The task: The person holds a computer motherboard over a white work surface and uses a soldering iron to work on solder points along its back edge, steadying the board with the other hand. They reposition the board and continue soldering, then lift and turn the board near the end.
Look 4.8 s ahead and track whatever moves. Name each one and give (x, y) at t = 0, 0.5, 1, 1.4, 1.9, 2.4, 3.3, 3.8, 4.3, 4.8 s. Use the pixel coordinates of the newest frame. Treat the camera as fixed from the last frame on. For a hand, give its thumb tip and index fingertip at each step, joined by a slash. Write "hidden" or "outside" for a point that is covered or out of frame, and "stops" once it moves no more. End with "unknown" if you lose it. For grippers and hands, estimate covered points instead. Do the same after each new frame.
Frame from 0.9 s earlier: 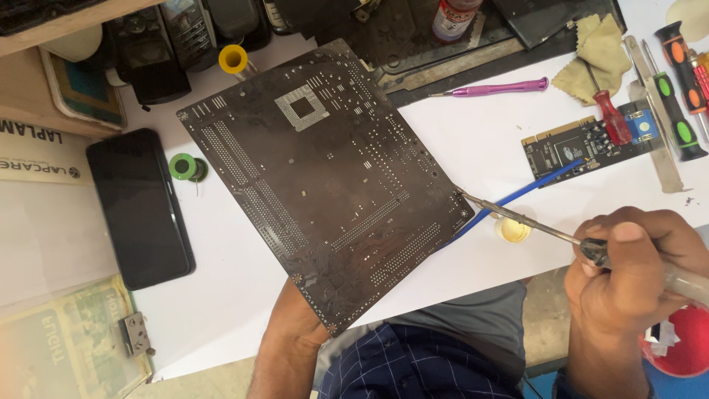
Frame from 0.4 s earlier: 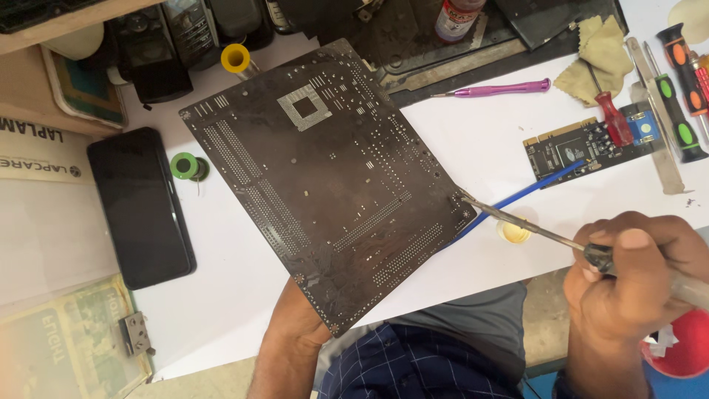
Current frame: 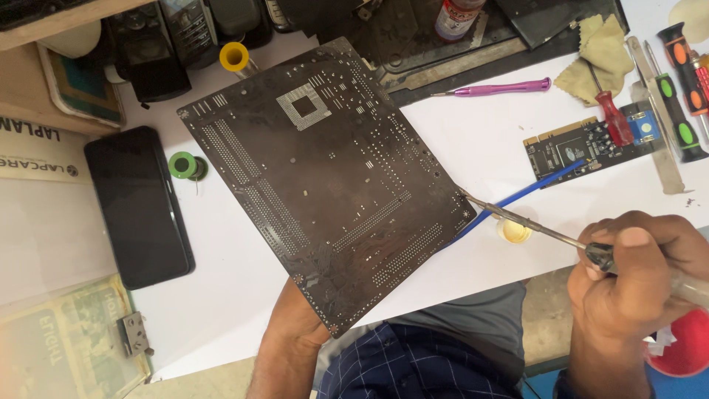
black computer motherboard: (328, 186) (327, 186) (327, 187) (326, 186) (325, 186) (325, 186) (310, 189) (314, 193) (303, 193) (291, 201)
soldering iron: (598, 254) (601, 256) (600, 259) (599, 260) (603, 259) (603, 262) (665, 296) (655, 293) outside (538, 256)
right hand: (637, 234)/(614, 255) (637, 236)/(616, 259) (639, 239)/(615, 258) (639, 239)/(616, 259) (641, 240)/(620, 258) (646, 244)/(623, 264) (708, 282)/(669, 291) (686, 273)/(654, 287) outside (510, 252)/(538, 240)

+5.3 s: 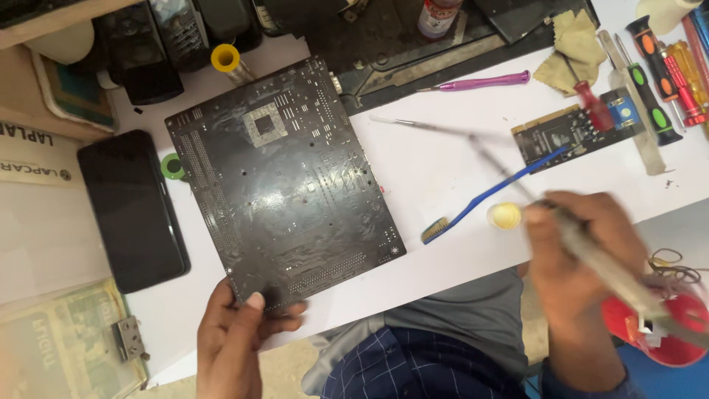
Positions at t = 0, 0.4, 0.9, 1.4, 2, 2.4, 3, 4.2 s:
black computer motherboard: (285, 188) (299, 191) (309, 189) (309, 189) (309, 189) (309, 189) (314, 189) (327, 195)
soldering iron: (561, 219) (637, 239) (662, 202) (655, 199) (671, 207) (680, 203) (555, 209) (552, 147)
blue toothbrush: (492, 191) (492, 191) (492, 191) (492, 191) (536, 119) (578, 46) (541, 73) (541, 73)
thin metal spudger: (443, 130) (461, 103) stops
left hand: (255, 295)/(262, 273) (300, 291)/(261, 319) (525, 262)/(528, 210) (530, 51)/(544, 33) (527, 162)/(531, 128) (582, 65)/(559, 22) (267, 117)/(238, 114) (285, 144)/(226, 126)
right hand: (530, 217)/(550, 213) (658, 259)/(648, 235) (653, 204)/(670, 200) (649, 205)/(659, 199) (673, 212)/(678, 205) (685, 218)/(684, 205) (565, 237)/(563, 227) (587, 223)/(559, 224)

